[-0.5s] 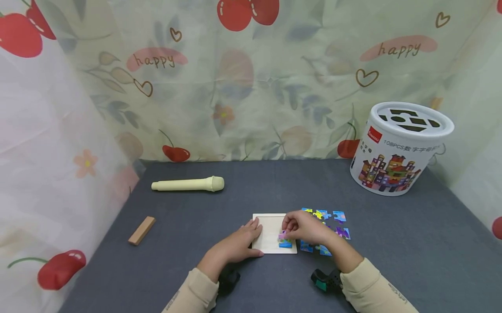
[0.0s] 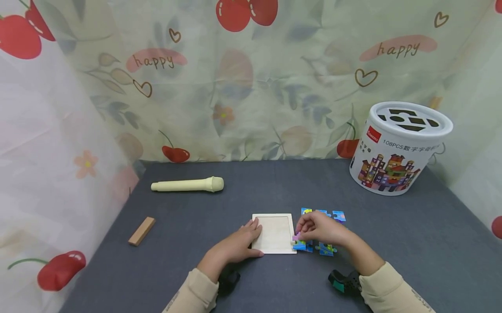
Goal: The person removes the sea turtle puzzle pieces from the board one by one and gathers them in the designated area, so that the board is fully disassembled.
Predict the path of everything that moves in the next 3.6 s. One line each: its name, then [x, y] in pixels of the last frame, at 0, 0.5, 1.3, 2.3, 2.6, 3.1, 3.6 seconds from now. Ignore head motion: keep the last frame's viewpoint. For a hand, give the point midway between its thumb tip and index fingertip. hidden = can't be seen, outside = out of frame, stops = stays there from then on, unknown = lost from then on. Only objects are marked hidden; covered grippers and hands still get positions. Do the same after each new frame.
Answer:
pink and blue corner puzzle piece: [299, 243] [323, 244] [346, 248] stops
right hand: [296, 233] [318, 233] [339, 237] stops

